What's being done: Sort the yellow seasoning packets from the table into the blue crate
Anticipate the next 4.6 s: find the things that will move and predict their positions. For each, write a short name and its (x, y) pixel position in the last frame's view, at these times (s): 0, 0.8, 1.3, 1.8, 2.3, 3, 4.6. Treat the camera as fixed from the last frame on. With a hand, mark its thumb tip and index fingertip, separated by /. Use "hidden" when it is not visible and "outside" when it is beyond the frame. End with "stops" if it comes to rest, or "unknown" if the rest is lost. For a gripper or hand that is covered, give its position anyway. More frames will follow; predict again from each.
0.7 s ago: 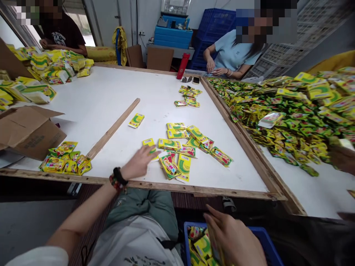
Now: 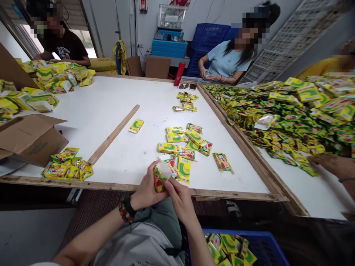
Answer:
yellow seasoning packet: (161, 176) (164, 188) (168, 192) hidden hidden hidden hidden
yellow seasoning packet: (136, 126) (136, 126) (136, 126) (139, 126) (159, 172) (166, 185) hidden
left hand: (167, 187)/(159, 162) (171, 193)/(166, 176) (174, 203)/(174, 186) (145, 130)/(141, 128) (165, 179)/(152, 159) (173, 197)/(168, 178) (161, 146)/(168, 145)
right hand: (164, 180)/(161, 185) (164, 182)/(161, 170) (172, 192)/(166, 177) (200, 206)/(195, 194) (160, 186)/(161, 170) (166, 188)/(163, 176) (215, 223)/(213, 213)

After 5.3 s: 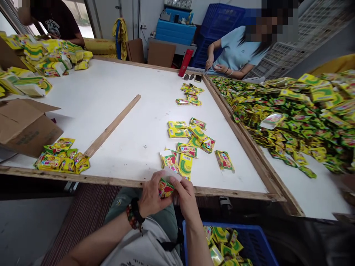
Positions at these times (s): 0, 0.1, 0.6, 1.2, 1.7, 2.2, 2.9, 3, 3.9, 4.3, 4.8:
yellow seasoning packet: (171, 164) (171, 164) (171, 164) (173, 170) (165, 176) (162, 180) hidden hidden hidden hidden hidden
yellow seasoning packet: hidden hidden hidden (172, 156) (172, 156) (172, 156) (172, 156) (172, 157) (166, 187) (166, 183) (170, 187)
left hand: (170, 192)/(163, 173) (171, 191)/(167, 174) (173, 187)/(167, 171) (169, 165)/(166, 158) (171, 177)/(159, 165) (170, 184)/(166, 170) (176, 173)/(174, 160) (176, 159)/(171, 148) (171, 191)/(166, 181) (171, 190)/(166, 176) (171, 192)/(169, 182)
right hand: (170, 176)/(163, 173) (170, 176)/(166, 169) (168, 176)/(164, 166) (229, 237)/(228, 228) (177, 178)/(167, 169) (161, 180)/(160, 168) (214, 220)/(210, 215) (221, 232)/(220, 227) (170, 184)/(169, 170) (166, 181)/(163, 171) (167, 193)/(161, 177)

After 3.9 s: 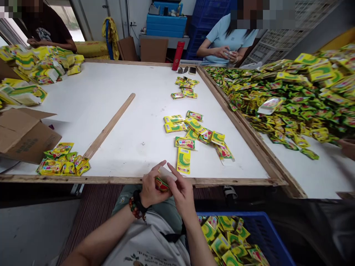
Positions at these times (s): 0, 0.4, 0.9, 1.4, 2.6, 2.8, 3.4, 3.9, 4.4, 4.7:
yellow seasoning packet: (185, 143) (185, 143) (185, 143) (189, 145) (172, 179) (172, 179) hidden hidden hidden hidden
yellow seasoning packet: (184, 160) (184, 160) (184, 160) (184, 160) (184, 160) (184, 160) (184, 164) (171, 171) (170, 177) (172, 176)
left hand: (170, 184)/(164, 175) (171, 184)/(165, 170) (171, 186)/(167, 176) (193, 150)/(192, 141) (178, 186)/(172, 168) (174, 183)/(171, 171) (178, 163)/(189, 165) (173, 180)/(168, 160) (177, 185)/(169, 164) (178, 184)/(172, 165)
right hand: (168, 177)/(166, 164) (163, 174)/(161, 165) (166, 186)/(159, 171) (196, 194)/(193, 183) (173, 175)/(169, 165) (167, 179)/(165, 164) (216, 209)/(213, 196) (178, 169)/(173, 170) (170, 175)/(167, 164) (172, 170)/(169, 161)

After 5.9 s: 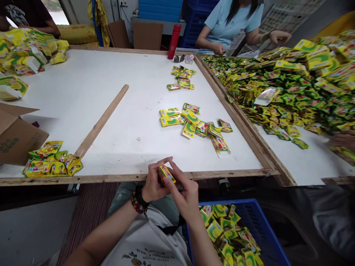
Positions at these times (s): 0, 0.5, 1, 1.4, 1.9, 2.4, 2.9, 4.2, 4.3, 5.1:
yellow seasoning packet: (167, 175) (166, 178) (169, 177) (167, 178) (166, 182) (221, 207) hidden hidden hidden hidden
yellow seasoning packet: (220, 144) (220, 144) (220, 144) (220, 144) (220, 144) (220, 144) (220, 144) (162, 174) (167, 174) (166, 174)
yellow seasoning packet: (215, 131) (215, 131) (215, 131) (215, 131) (215, 131) (215, 131) (208, 129) (160, 144) stops
yellow seasoning packet: (225, 126) (225, 126) (225, 126) (225, 126) (225, 126) (225, 126) (221, 127) (179, 155) stops
left hand: (176, 186)/(163, 166) (177, 190)/(168, 167) (176, 190)/(173, 169) (178, 189)/(171, 168) (178, 193)/(172, 169) (180, 188)/(173, 162) (175, 180)/(179, 176) (167, 175)/(160, 165) (169, 177)/(161, 161) (172, 177)/(166, 162)
right hand: (165, 179)/(168, 159) (170, 175)/(166, 162) (176, 181)/(169, 157) (171, 178)/(165, 163) (170, 177)/(161, 169) (211, 198)/(207, 187) (215, 117)/(212, 117) (170, 163)/(164, 159) (169, 169)/(163, 159) (164, 166)/(158, 158)

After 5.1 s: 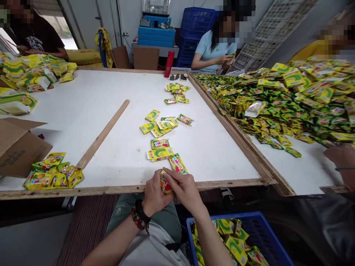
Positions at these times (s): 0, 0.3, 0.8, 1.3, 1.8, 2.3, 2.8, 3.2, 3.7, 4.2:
yellow seasoning packet: (160, 154) (160, 154) (160, 154) (153, 163) (162, 176) (165, 185) (163, 184) hidden hidden hidden
yellow seasoning packet: hidden hidden hidden (182, 149) (183, 150) (183, 150) (183, 150) (183, 150) (193, 153) (169, 183)
left hand: (172, 187)/(165, 172) (171, 186)/(163, 173) (158, 162)/(154, 150) (155, 166)/(152, 155) (169, 180)/(153, 163) (172, 189)/(165, 172) (168, 184)/(162, 176) (168, 182)/(169, 177) (173, 176)/(176, 159) (175, 186)/(165, 167)
right hand: (164, 175)/(158, 168) (161, 179)/(157, 166) (207, 207)/(204, 196) (178, 156)/(180, 147) (171, 184)/(161, 172) (162, 182)/(158, 173) (157, 185)/(154, 167) (199, 188)/(200, 182) (203, 155)/(197, 151) (179, 179)/(175, 166)

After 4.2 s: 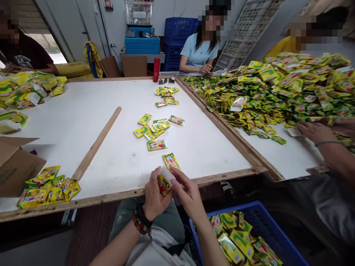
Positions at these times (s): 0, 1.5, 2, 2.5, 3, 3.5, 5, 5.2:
yellow seasoning packet: (171, 162) (171, 162) (169, 163) (166, 179) (161, 181) (160, 182) hidden hidden
yellow seasoning packet: (164, 183) (188, 208) hidden hidden hidden hidden hidden hidden
yellow seasoning packet: hidden hidden hidden hidden hidden (200, 153) (165, 182) (166, 181)
left hand: (170, 186)/(160, 168) (172, 192)/(164, 172) (153, 179)/(163, 158) (170, 183)/(161, 171) (170, 187)/(157, 166) (167, 187)/(162, 173) (172, 188)/(166, 168) (173, 188)/(167, 170)
right hand: (173, 178)/(169, 166) (185, 195)/(180, 184) (166, 172)/(176, 165) (170, 178)/(170, 161) (157, 186)/(154, 172) (156, 184)/(151, 168) (165, 178)/(162, 169) (166, 176)/(162, 168)

